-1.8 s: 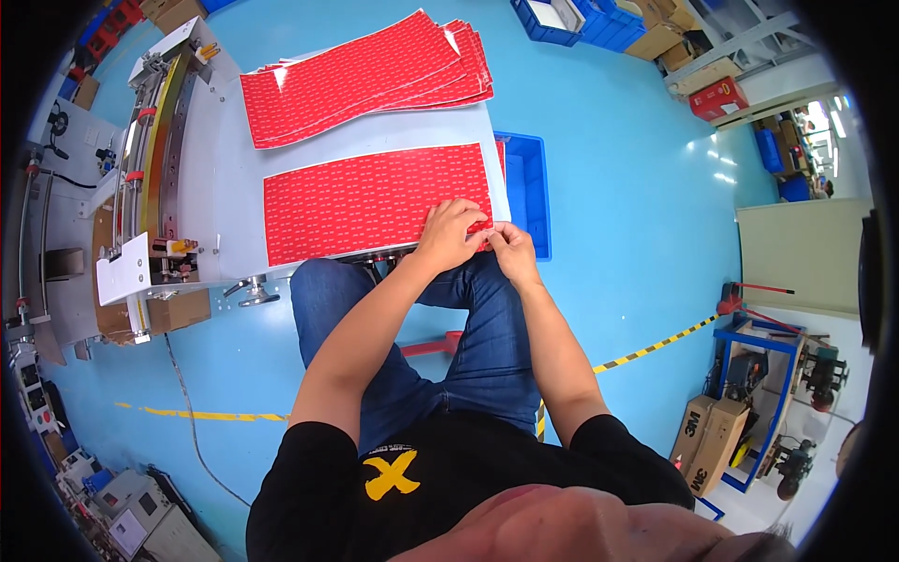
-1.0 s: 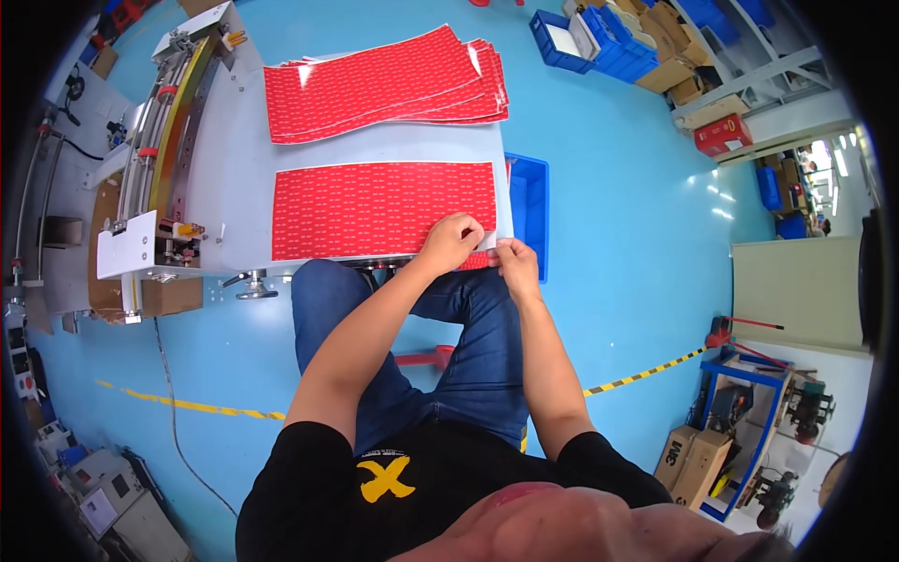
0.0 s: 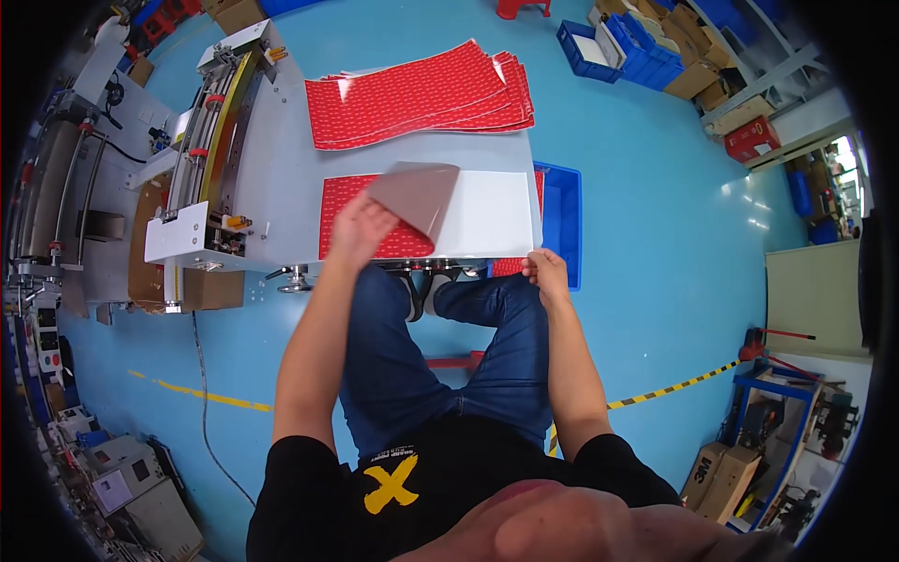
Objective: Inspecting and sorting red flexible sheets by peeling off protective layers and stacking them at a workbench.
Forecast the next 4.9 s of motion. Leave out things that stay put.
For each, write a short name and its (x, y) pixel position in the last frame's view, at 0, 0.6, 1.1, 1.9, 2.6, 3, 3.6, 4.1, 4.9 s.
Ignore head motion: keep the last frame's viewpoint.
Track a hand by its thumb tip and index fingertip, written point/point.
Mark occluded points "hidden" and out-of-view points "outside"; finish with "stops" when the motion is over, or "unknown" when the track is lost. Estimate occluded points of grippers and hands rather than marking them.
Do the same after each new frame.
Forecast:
red adhesive sheet: (428, 214) (435, 208) (415, 186) (443, 179) stops
red adhesive sheet: (405, 94) (405, 94) (405, 94) (411, 96) (417, 173) (428, 221) (433, 213) (433, 208) (432, 228)
left hand: (361, 191)/(383, 189) (429, 219)/(408, 190) (361, 186)/(335, 161) (318, 113)/(315, 113) (303, 227)/(309, 229) (341, 264)/(343, 263) (357, 267)/(362, 265) (358, 265)/(363, 265) (340, 268)/(347, 269)
right hand: (531, 253)/(527, 254) (504, 229)/(512, 210) (483, 213)/(504, 178) (482, 210)/(501, 178) (487, 205)/(501, 177) (549, 210)/(552, 196) (362, 274)/(359, 262) (364, 268)/(364, 260) (499, 186)/(494, 186)

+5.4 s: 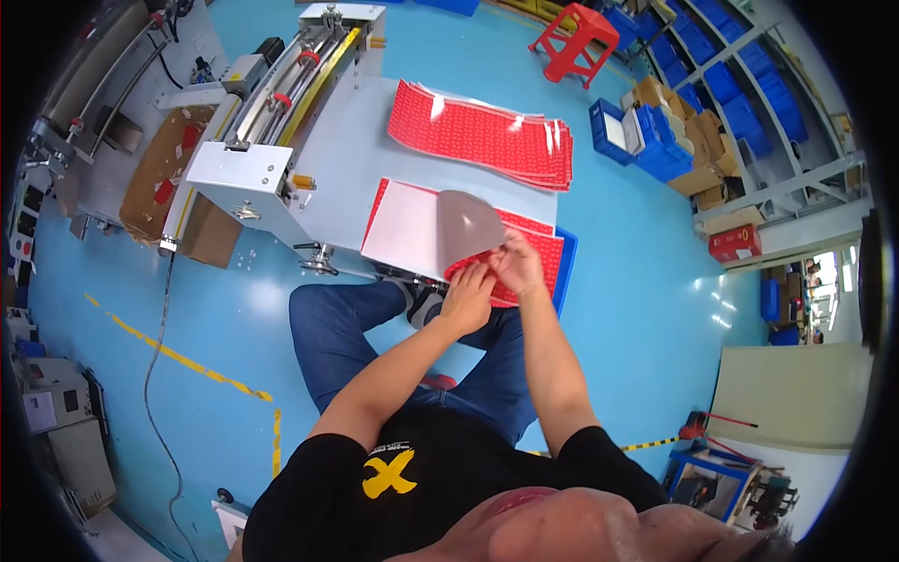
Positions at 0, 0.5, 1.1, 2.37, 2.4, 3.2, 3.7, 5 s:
red adhesive sheet: (461, 242) (459, 244) (470, 249) (468, 247) (469, 248) (472, 245) (479, 254) (468, 249)
left hand: (485, 296)/(489, 283) (453, 258)/(435, 223) (411, 240)/(392, 214) (515, 302)/(522, 289) (518, 303)/(523, 289) (529, 291)/(521, 291) (443, 216)/(451, 219) (410, 243)/(396, 211)
right hand: (510, 241)/(504, 230) (501, 246)/(493, 246) (539, 292)/(538, 292) (525, 302)/(519, 305) (526, 302)/(519, 305) (526, 298)/(522, 298) (538, 302)/(536, 304) (498, 265)/(517, 241)

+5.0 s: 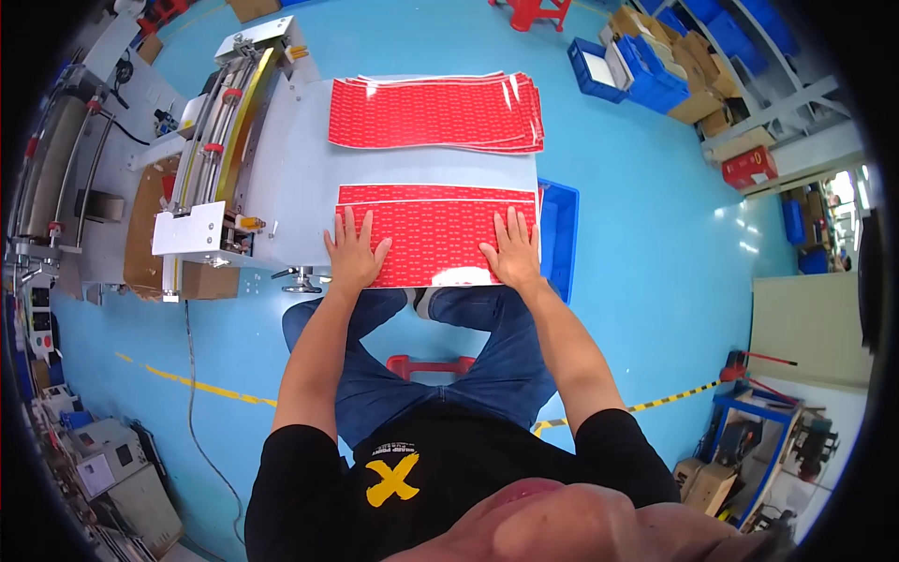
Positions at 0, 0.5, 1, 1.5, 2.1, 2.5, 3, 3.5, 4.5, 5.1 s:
red adhesive sheet: (435, 243) (496, 274) (496, 274) (496, 274) (496, 274) (496, 274) hidden hidden hidden hidden
red adhesive sheet: (428, 114) (431, 111) (435, 203) (446, 224) (444, 228) (449, 224) (443, 231) (433, 233) stops
left hand: (386, 242)/(365, 213) (346, 126)/(331, 130) (355, 259)/(361, 259) (372, 278)/(375, 277) (371, 281)/(372, 274) (364, 277)/(366, 277) (360, 277)/(359, 278) (468, 280)/(459, 253) (393, 240)/(364, 215) (511, 270)/(517, 253)
right hand: (483, 245)/(500, 214) (488, 244)/(503, 215) (495, 236)/(507, 212) (393, 284)/(388, 269) (379, 285)/(377, 273) (408, 247)/(410, 249) (539, 212)/(536, 209) (449, 257)/(430, 227) (540, 263)/(544, 259) (525, 267)/(521, 265)

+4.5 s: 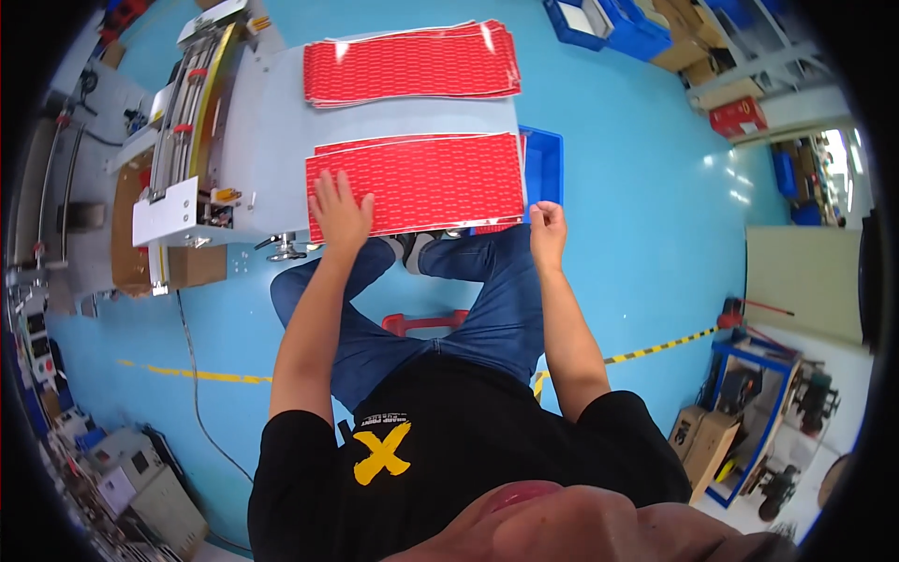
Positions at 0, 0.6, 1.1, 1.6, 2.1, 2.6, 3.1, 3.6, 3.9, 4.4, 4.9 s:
red adhesive sheet: (407, 66) (407, 66) (407, 66) (407, 66) (407, 66) (407, 66) (407, 66) (407, 66) (409, 70) (400, 119) (434, 184)
left hand: (374, 196)/(343, 174) (498, 215)/(502, 197) (504, 214)/(504, 203) (490, 198)/(486, 200) (440, 172)/(445, 173) (364, 157)/(390, 153) (399, 212)/(385, 185) (367, 175)/(336, 151) (323, 87)/(304, 84) (313, 176)/(317, 178) (344, 235)/(348, 236)
right hand: (527, 206)/(531, 202) (512, 211)/(508, 210) (510, 212)/(506, 212) (509, 212)/(504, 212) (522, 210)/(518, 212) (526, 217)/(523, 219) (483, 197)/(491, 176) (473, 172)/(495, 144) (473, 171)/(495, 144) (487, 167)/(503, 148) (365, 247)/(359, 235)

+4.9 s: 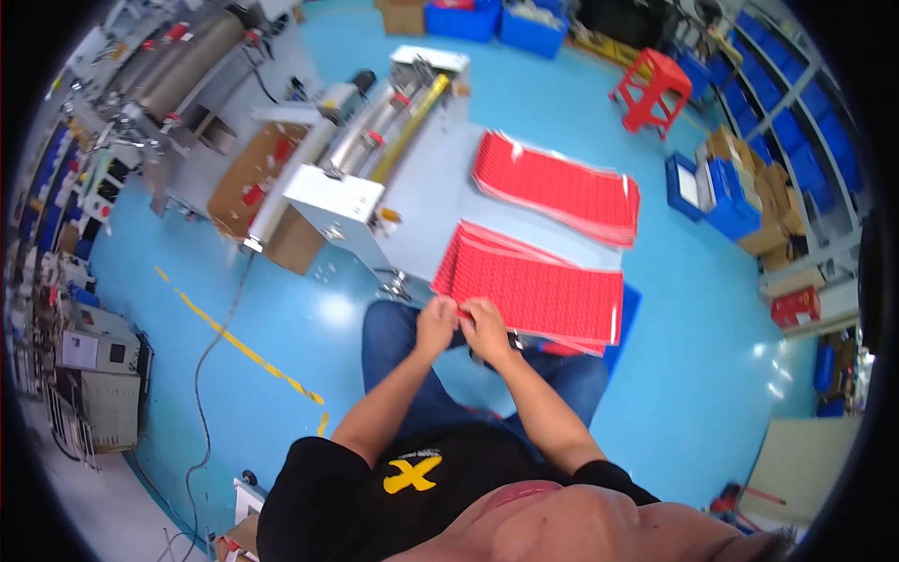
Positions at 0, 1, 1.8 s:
left hand: (452, 300)/(453, 303) (445, 300)/(446, 298) (548, 330)/(544, 308)
right hand: (465, 318)/(466, 307) (510, 279)/(508, 286) (535, 313)/(522, 285)

